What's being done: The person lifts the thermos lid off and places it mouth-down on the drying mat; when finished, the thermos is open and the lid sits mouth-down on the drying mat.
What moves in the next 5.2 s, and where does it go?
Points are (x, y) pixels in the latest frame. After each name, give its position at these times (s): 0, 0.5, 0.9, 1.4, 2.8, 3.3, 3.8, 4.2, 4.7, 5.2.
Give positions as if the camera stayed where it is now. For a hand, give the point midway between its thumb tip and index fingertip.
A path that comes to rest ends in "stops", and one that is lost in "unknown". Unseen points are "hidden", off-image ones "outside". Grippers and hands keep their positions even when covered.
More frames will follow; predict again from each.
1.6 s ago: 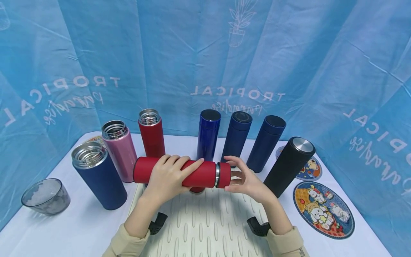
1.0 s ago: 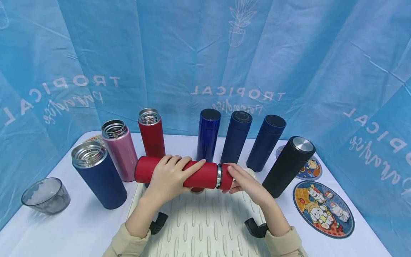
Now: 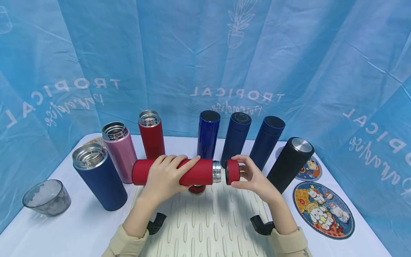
red thermos body: (175, 172) (183, 141) (180, 137) (181, 146) (180, 139) stops
red thermos lid: (232, 172) (233, 172) (232, 174) (231, 174) (227, 174) (218, 178) (216, 181) stops
left hand: (190, 171) (180, 143) (177, 134) (178, 141) (175, 134) (175, 134) (175, 134) (175, 134) (170, 145) (161, 160)
right hand: (226, 169) (226, 169) (225, 170) (224, 171) (218, 171) (210, 177) (209, 181) stops

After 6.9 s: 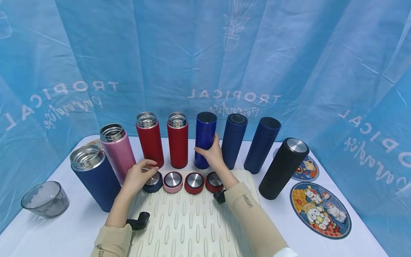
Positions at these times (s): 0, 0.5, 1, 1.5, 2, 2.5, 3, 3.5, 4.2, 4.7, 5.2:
glossy blue thermos body: (204, 145) (205, 143) (212, 146) (212, 158) (221, 168) stops
glossy blue thermos lid: (206, 119) (206, 118) (210, 119) (190, 149) (186, 165) (184, 169) (183, 172) stops
left hand: (153, 165) (153, 165) (153, 165) (153, 166) (154, 164) (171, 159) (183, 172) (181, 171) (180, 165) stops
right hand: (200, 138) (200, 137) (207, 140) (208, 158) (209, 167) (208, 171) stops

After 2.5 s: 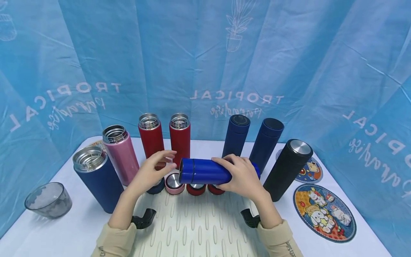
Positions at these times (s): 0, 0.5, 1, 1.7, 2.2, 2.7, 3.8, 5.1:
left hand: (173, 160) (185, 173) (183, 172) (182, 166) stops

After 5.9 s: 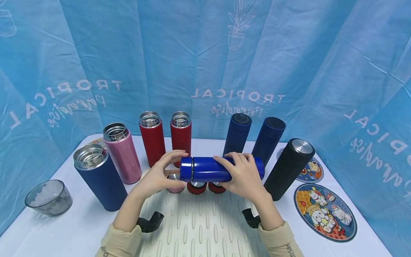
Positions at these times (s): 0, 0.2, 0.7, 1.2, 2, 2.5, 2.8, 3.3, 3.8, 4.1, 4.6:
glossy blue thermos body: (228, 169) (228, 169) (227, 169) (227, 168) (229, 168) (229, 168) (229, 168) (229, 167) (227, 161) (224, 153) (227, 149)
glossy blue thermos lid: (186, 169) (186, 169) (185, 169) (184, 170) (186, 168) (187, 167) (186, 167) (186, 166) (180, 161) stops
left hand: (183, 167) (182, 169) (182, 165) (180, 160) (182, 167) (183, 166) (183, 168) (180, 163) (175, 156) stops
right hand: (212, 170) (212, 170) (211, 170) (211, 170) (213, 169) (213, 169) (213, 169) (214, 168) (218, 162) (223, 156) (222, 150)

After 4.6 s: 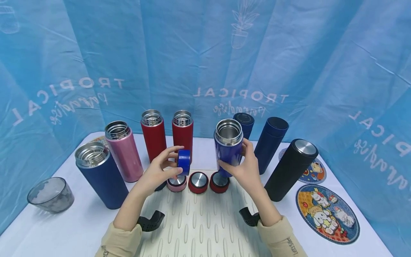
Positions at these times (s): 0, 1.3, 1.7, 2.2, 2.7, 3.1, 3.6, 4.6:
glossy blue thermos body: (229, 148) (208, 142) stops
glossy blue thermos lid: (184, 162) (185, 164) (185, 164) (177, 167) (158, 193) (152, 200) stops
left hand: (179, 157) (180, 159) (181, 159) (175, 166) (160, 191) (154, 198) (153, 200) (151, 202)
right hand: (224, 149) (205, 138) (206, 138) (206, 139) (205, 139) (206, 139) (206, 139) (213, 138)

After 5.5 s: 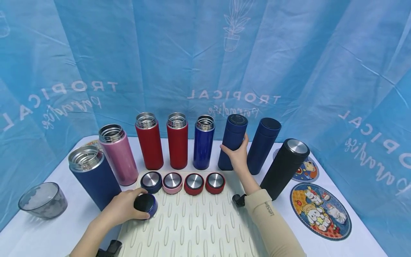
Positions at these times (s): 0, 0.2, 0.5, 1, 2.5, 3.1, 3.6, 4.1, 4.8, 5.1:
matte navy thermos body: (231, 146) (231, 146) (231, 146) (232, 142) (227, 156) (223, 158) (223, 163) (228, 170) stops
matte navy thermos lid: (237, 122) (237, 122) (236, 122) (238, 117) (211, 143) (204, 149) (196, 156) (189, 169) stops
left hand: (146, 205) (146, 205) (146, 204) (146, 205) (146, 204) (157, 182) (179, 162) (186, 169) (183, 168) (182, 164)
right hand: (229, 137) (227, 138) (227, 137) (227, 133) (218, 153) (215, 157) (212, 162) (207, 169) stops

